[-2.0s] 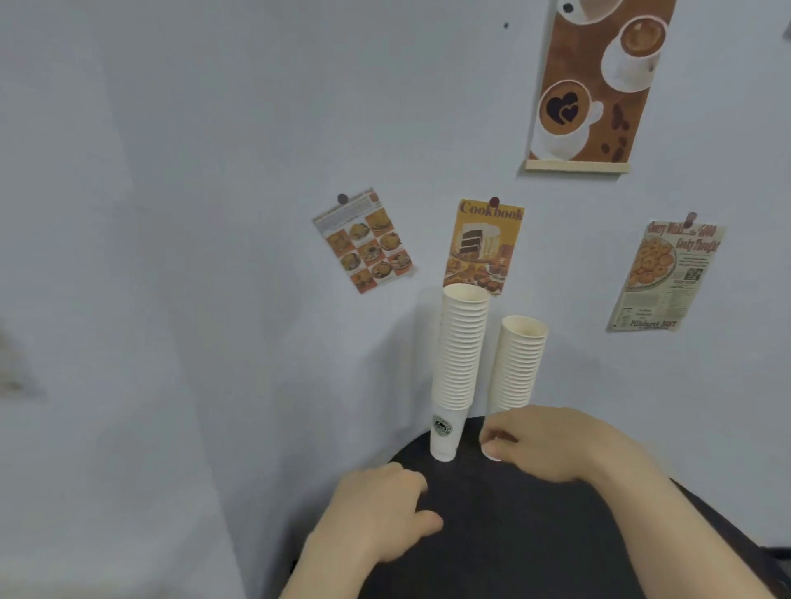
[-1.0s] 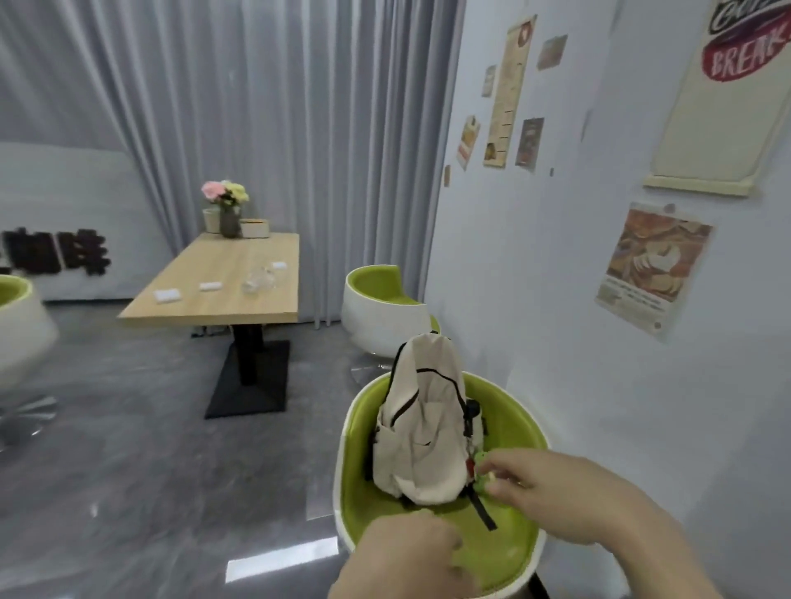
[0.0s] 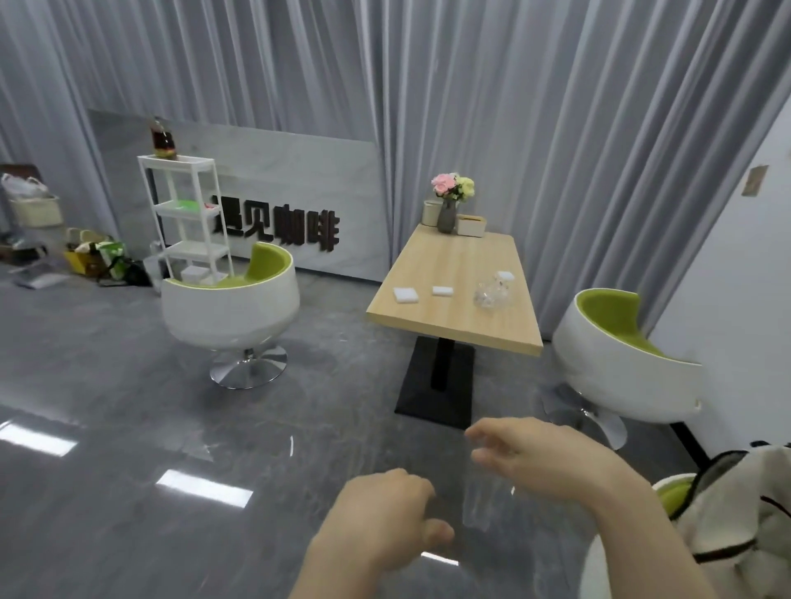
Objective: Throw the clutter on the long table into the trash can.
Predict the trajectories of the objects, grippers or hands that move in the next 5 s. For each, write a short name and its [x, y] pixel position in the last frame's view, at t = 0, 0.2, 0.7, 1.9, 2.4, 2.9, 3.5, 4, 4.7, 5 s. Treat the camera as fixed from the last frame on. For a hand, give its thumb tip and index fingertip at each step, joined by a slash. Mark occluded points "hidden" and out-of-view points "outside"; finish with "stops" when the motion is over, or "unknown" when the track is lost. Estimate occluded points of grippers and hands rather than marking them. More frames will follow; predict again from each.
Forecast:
large white foam square: [405, 294] [405, 294] [405, 294] [408, 292] [411, 280] [436, 259] [460, 273] [468, 331] outside outside
narrow white foam block: [442, 290] [442, 290] [442, 290] [436, 289] [439, 287] [468, 261] [482, 285] [456, 353] outside hidden
left hand: [453, 523]/[429, 501] [439, 417]/[426, 402] [424, 311]/[416, 309] [405, 301]/[414, 292] [412, 282]/[416, 285] [435, 262]/[441, 264] [452, 279]/[470, 282] [452, 335]/[479, 350] outside unknown
right hand: [468, 448]/[459, 432] [454, 368]/[445, 362] [444, 295]/[441, 294] [438, 293]/[429, 290] [443, 288]/[431, 283] [464, 262]/[467, 249] [476, 291]/[487, 281] [451, 366]/[470, 359] outside unknown

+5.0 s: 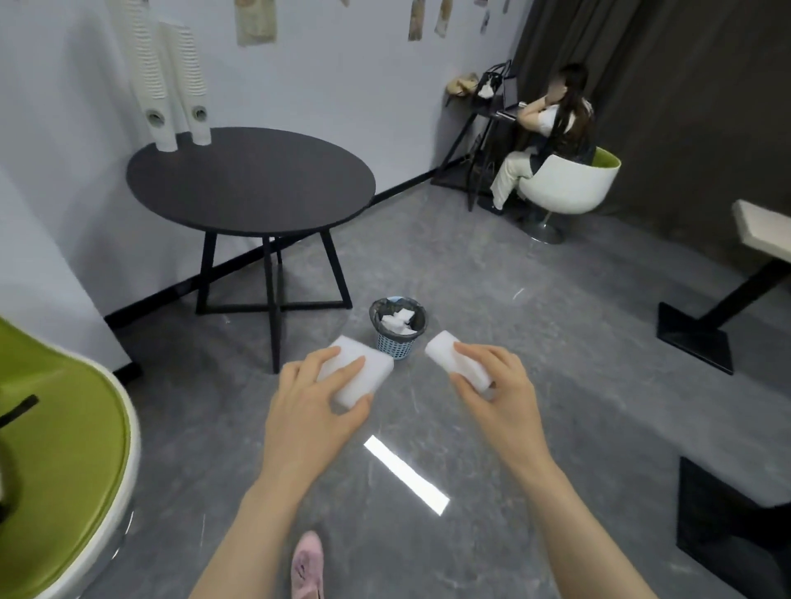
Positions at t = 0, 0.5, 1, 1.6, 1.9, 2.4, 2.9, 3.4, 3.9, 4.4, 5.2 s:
large white foam square: [357, 371] [395, 239] [400, 256] [396, 312] [398, 313] [415, 239] hidden hidden hidden hidden hidden
narrow white foam block: [459, 361] [457, 244] [444, 255] [413, 311] [412, 314] [427, 242] hidden hidden hidden hidden hidden
left hand: [367, 400]/[367, 361] [406, 248]/[403, 238] [408, 257]/[403, 250] [400, 314]/[394, 316] [405, 315]/[395, 320] [407, 221]/[398, 224] [386, 157]/[371, 165] [360, 298]/[329, 323] outside unknown
right hand: [454, 377]/[450, 348] [452, 253]/[454, 240] [444, 253]/[442, 250] [414, 308]/[415, 303] [416, 306]/[415, 301] [428, 220]/[419, 220] [404, 141]/[384, 142] [353, 258]/[312, 273] outside unknown

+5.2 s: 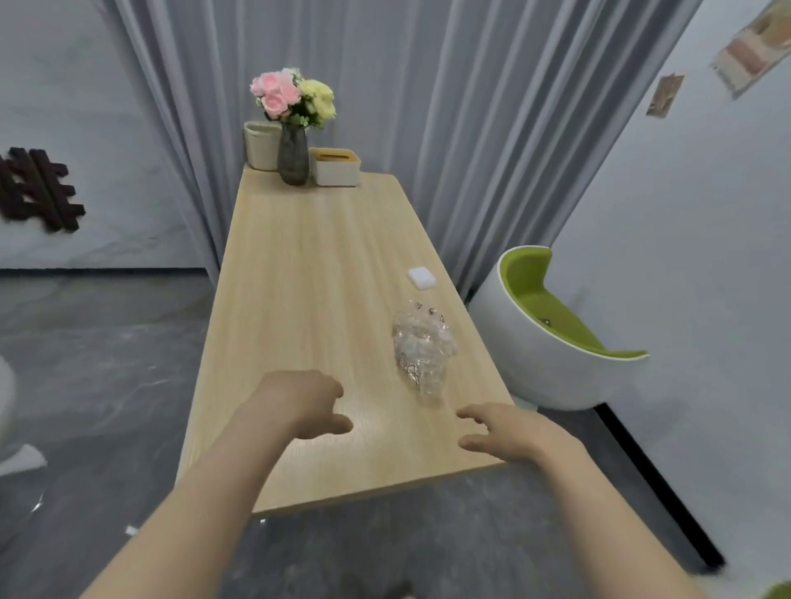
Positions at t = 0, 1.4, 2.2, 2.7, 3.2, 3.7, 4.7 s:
small white foam square: [421, 278] [440, 281] outside hidden hidden hidden hidden
crumpled clear plastic bag: [423, 348] [413, 338] [617, 524] hidden hidden hidden hidden
left hand: [355, 418]/[346, 382] [415, 346]/[425, 333] [596, 559]/[603, 548] unknown
right hand: [459, 438]/[454, 405] [443, 294]/[427, 284] outside/[710, 584] unknown

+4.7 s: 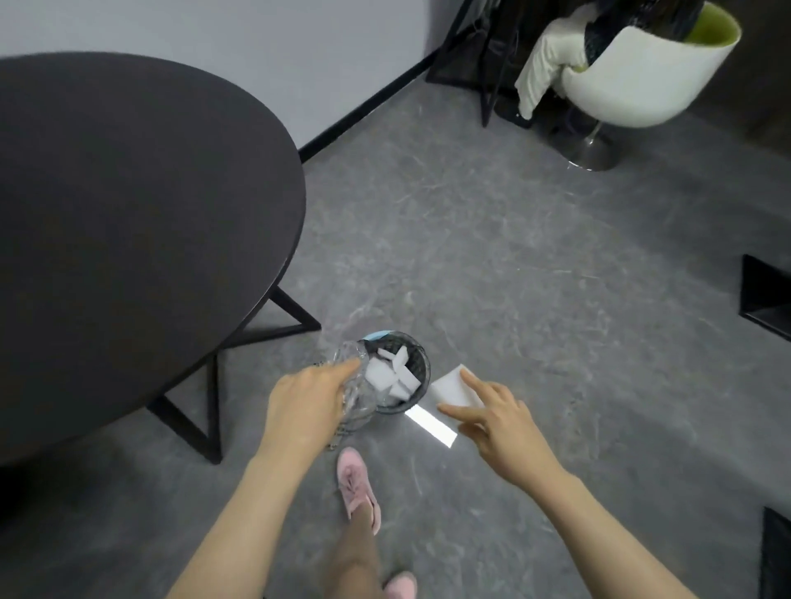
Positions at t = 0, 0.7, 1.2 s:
small white foam square: [456, 390] [412, 350] [404, 370]
crumpled clear plastic bag: [347, 393] [377, 351] [370, 375]
left hand: [334, 396]/[362, 365] [378, 368]/[394, 352] [380, 385]/[381, 367]
right hand: [458, 423]/[433, 403] [413, 363]/[401, 355] [407, 389]/[399, 377]

